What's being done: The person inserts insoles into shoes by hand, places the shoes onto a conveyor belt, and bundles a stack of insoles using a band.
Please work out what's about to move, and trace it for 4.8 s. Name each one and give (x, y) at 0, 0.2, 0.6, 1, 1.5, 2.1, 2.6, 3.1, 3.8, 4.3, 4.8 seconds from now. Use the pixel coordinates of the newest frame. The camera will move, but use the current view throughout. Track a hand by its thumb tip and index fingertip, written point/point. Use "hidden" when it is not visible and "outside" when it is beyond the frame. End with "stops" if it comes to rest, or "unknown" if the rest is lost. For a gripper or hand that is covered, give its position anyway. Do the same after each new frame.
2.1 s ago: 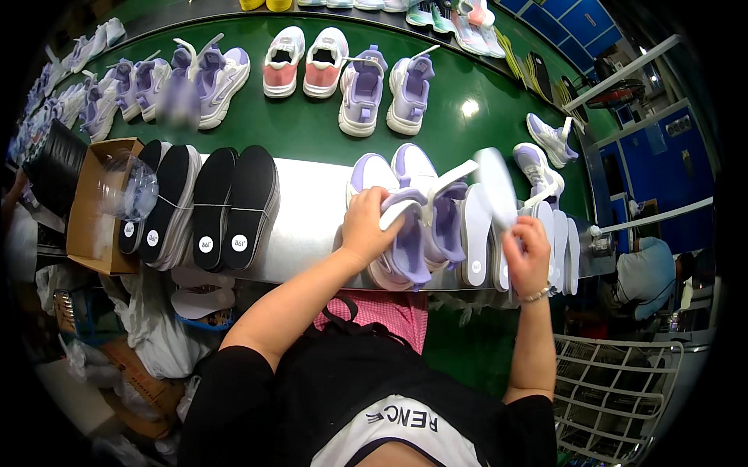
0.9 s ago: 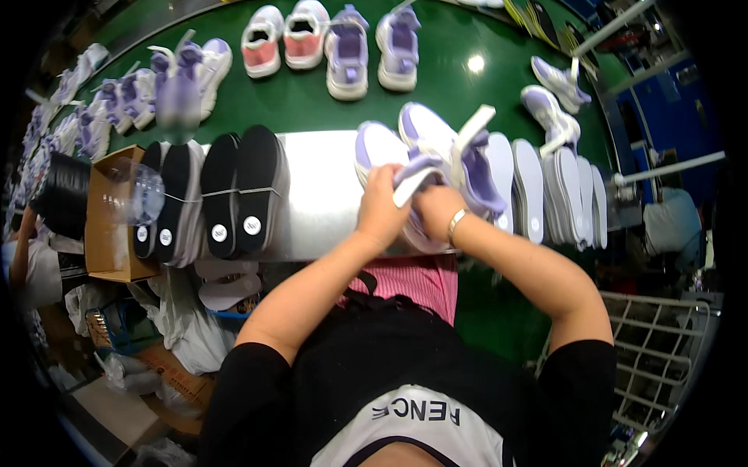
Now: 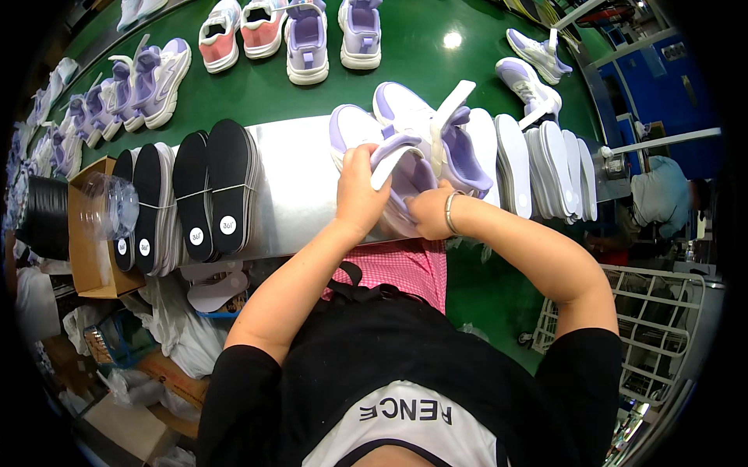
white and purple sneaker: (380, 169) (379, 168) (375, 167) (359, 157) (365, 143) (365, 143) (365, 143) (365, 143) (365, 143) (376, 135) (382, 112)
white and purple sneaker: (435, 140) (435, 140) (435, 140) (426, 152) (429, 171) (432, 174) (428, 167) (432, 167) (433, 168) (426, 169) (423, 150)
white insole: (409, 190) (407, 185) (398, 183) (389, 175) (377, 163) stops
white insole: (513, 163) (513, 163) (513, 163) (513, 163) (517, 161) (456, 201) (454, 182) (454, 183) (454, 184) (447, 178) (431, 162)
left hand: (385, 172)/(376, 148) (385, 160)/(378, 135) (376, 130)/(378, 128) (375, 145)/(363, 97) (437, 141)/(426, 127) (437, 146)/(424, 139) (433, 147)/(422, 141) (440, 148)/(430, 143) (444, 146)/(434, 139) (422, 174)/(404, 137) (414, 133)/(408, 107)
right hand: (423, 230)/(417, 212) (417, 225)/(406, 195) (399, 224)/(388, 189) (457, 200)/(454, 191) (512, 176)/(527, 172) (450, 198)/(457, 200) (467, 209)/(471, 203) (444, 200)/(451, 201) (476, 222)/(472, 214) (459, 224)/(456, 218) (489, 153)/(488, 135)

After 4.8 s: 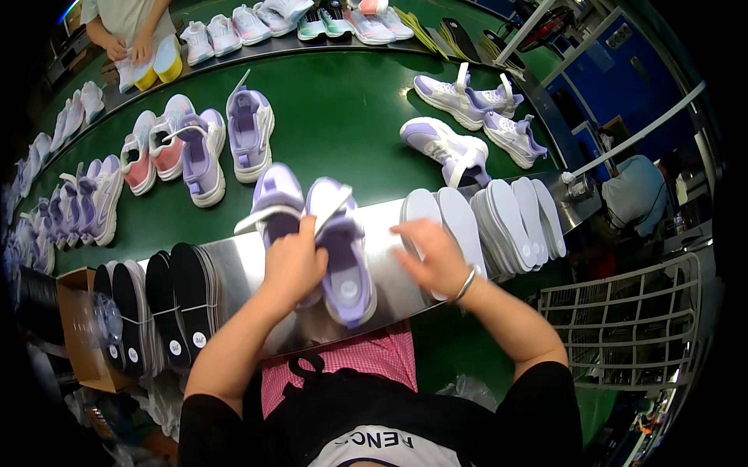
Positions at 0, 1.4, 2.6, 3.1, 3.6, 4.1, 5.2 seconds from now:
white and purple sneaker: (284, 228) (276, 133) stops
white and purple sneaker: (341, 251) (326, 144) stops
white insole: (344, 269) (333, 145) stops
white and purple sneaker: (445, 148) (427, 127) (365, 295) (362, 292) (349, 290) (351, 287) (355, 288)
white and purple sneaker: (451, 99) (444, 89) (400, 258) stops
white insole: (423, 228) (423, 228) (445, 223) (450, 207) (387, 288) hidden (387, 294)
left hand: (318, 245)/(309, 216) (372, 284)/(369, 271) (366, 274)/(357, 264) (358, 262)/(355, 258) (364, 269)/(352, 254) (363, 283)/(347, 255) (363, 284)/(348, 254)
right hand: (399, 253)/(397, 232) (460, 124)/(467, 119) (432, 237)/(452, 227) (475, 261)/(477, 257) (386, 300)/(394, 291) (387, 304)/(388, 299) (410, 327)/(406, 312)

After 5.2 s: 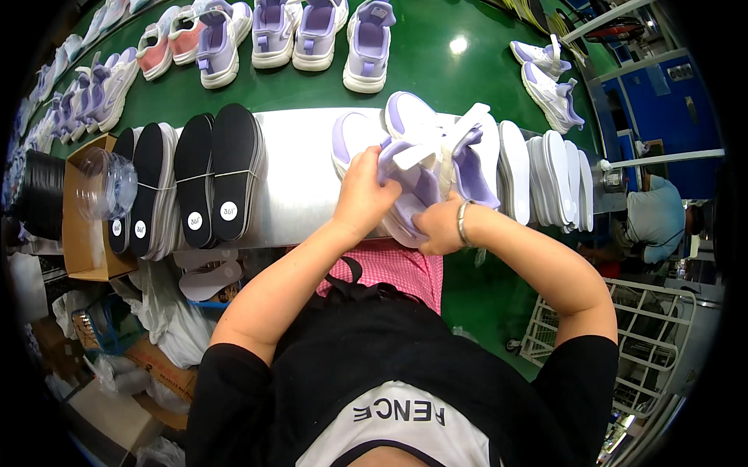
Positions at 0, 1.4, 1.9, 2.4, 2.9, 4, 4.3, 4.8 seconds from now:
white and purple sneaker: (383, 177) (322, 170) (322, 170) (346, 151) (351, 143) stops
white and purple sneaker: (444, 149) (444, 149) (447, 156) (415, 151) (414, 156) (421, 168) stops
white insole: (409, 205) hidden hidden (353, 165) (371, 154) stops
white insole: (514, 170) (514, 170) (514, 170) (514, 170) (525, 165) (439, 187) stops
left hand: (390, 182)/(381, 149) (402, 174)/(396, 153) (80, 179)/(64, 174) (341, 216)/(347, 196) (434, 136)/(424, 105) (431, 144)/(420, 134) stops
right hand: (428, 244)/(425, 229) (429, 167)/(427, 165) (475, 207)/(480, 192) (494, 180)/(501, 171) (524, 179)/(535, 181) (438, 195)/(444, 196) (444, 202)/(445, 201) (458, 215)/(457, 209)

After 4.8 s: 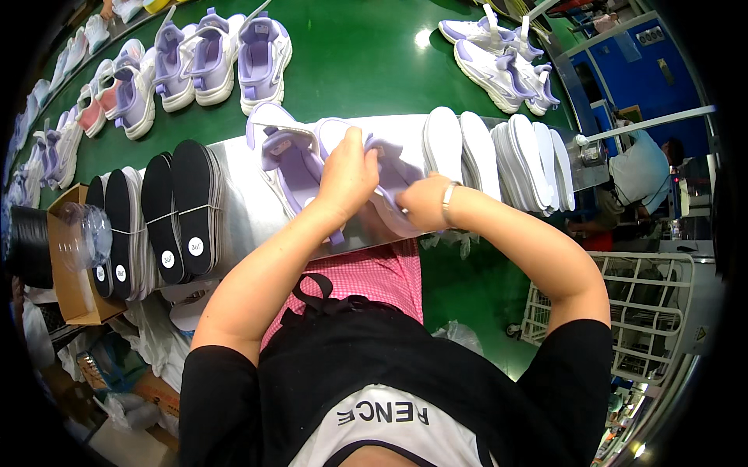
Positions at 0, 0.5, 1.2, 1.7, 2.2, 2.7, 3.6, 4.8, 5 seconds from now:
white and purple sneaker: (289, 166) (289, 166) (289, 166) (286, 168) (293, 91) (300, 34) stops
white and purple sneaker: (376, 177) (370, 186) (375, 179) (370, 175) (357, 125) (352, 44) stops
white insole: (302, 181) (302, 181) (302, 181) (291, 180) (294, 93) (299, 38) stops
white insole: (396, 193) (387, 206) (392, 195) (380, 193) (353, 140) (356, 46) stops
white and purple sneaker: (492, 77) (492, 77) (492, 77) (492, 77) (492, 77) (483, 67) (451, 58) (355, 180) (355, 180)
white and purple sneaker: (475, 33) (475, 33) (475, 33) (475, 33) (475, 33) (475, 33) (451, 28) (397, 164) (402, 159)
left hand: (374, 151)/(362, 141) (355, 174)/(347, 158) (376, 145)/(360, 142) (345, 206)/(305, 150) (332, 113)/(327, 68) (354, 174)/(352, 149) (372, 204)/(372, 185) (303, 199)/(289, 179) (301, 212)/(290, 191)
right hand: (413, 222)/(414, 214) (437, 190)/(418, 163) (423, 235)/(415, 229) (384, 248)/(381, 235) (403, 198)/(400, 169) (507, 98)/(513, 90) (480, 55)/(476, 43) (417, 227)/(420, 213) (448, 241)/(448, 230)

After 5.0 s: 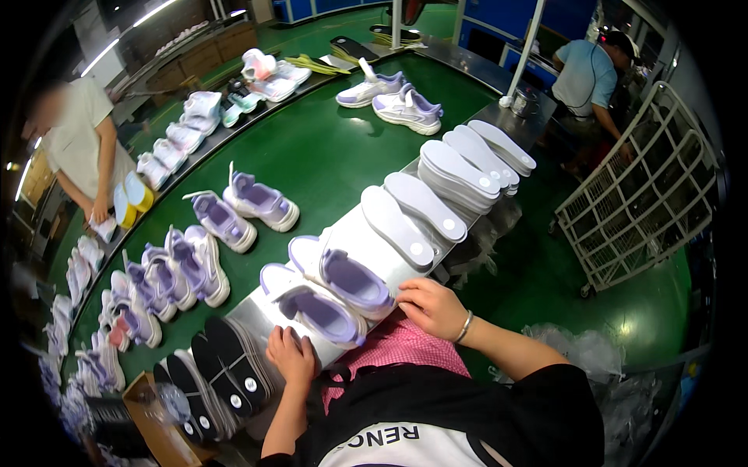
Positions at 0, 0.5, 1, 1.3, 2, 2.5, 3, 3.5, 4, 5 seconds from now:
left hand: (305, 342)/(288, 331) (306, 346)/(288, 333) (282, 349)/(273, 338) (407, 359)/(389, 370) (485, 152)/(477, 161) (469, 76)/(459, 88) (426, 50)/(419, 62) (395, 54)/(380, 61) (504, 172)/(496, 157) (336, 66)/(316, 81)
right hand: (402, 308)/(399, 299) (440, 307)/(438, 303) (525, 342)/(522, 339) (545, 329)/(544, 325) (579, 188)/(575, 184) (507, 128)/(502, 125) (475, 132)/(470, 122) (480, 138)/(473, 131) (480, 134)/(474, 126) (381, 69)/(384, 71)

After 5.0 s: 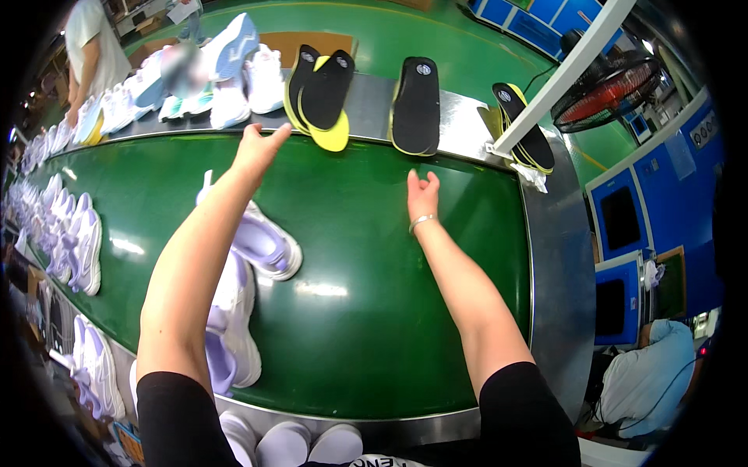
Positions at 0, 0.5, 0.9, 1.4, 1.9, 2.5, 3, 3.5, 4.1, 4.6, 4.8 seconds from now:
white and purple sneaker: (231, 321) (231, 321) (231, 321) (231, 321) (231, 321) (231, 321) (231, 321) (194, 318) (147, 368) (154, 433) (153, 432)
white and purple sneaker: (259, 239) (259, 239) (259, 239) (259, 239) (259, 239) (259, 239) (259, 239) (259, 239) (120, 286) (117, 431) (118, 433)
stack of yellow and black insoles: (320, 96) (321, 97) (393, 134) (412, 196) (442, 274) (426, 301) (431, 304) (435, 298) (438, 242) (466, 383) (473, 419)
left hand: (292, 127)/(261, 129) (318, 119)/(307, 115) (390, 192)/(372, 162) (407, 238)/(376, 192) (382, 319)/(408, 262) (387, 301)/(389, 241) (342, 261)/(329, 235) (210, 337)/(208, 295) (165, 338)/(153, 302) (171, 465)/(155, 443) outside/(158, 432)
right hand: (411, 172)/(427, 174) (407, 137)/(409, 147) (402, 194)/(419, 184) (401, 287)/(413, 246) (449, 269)/(467, 226) (407, 327)/(406, 253) (418, 307)/(417, 246) (427, 295)/(430, 243) (466, 253)/(472, 198) (557, 362)/(494, 316) (546, 411)/(519, 399)

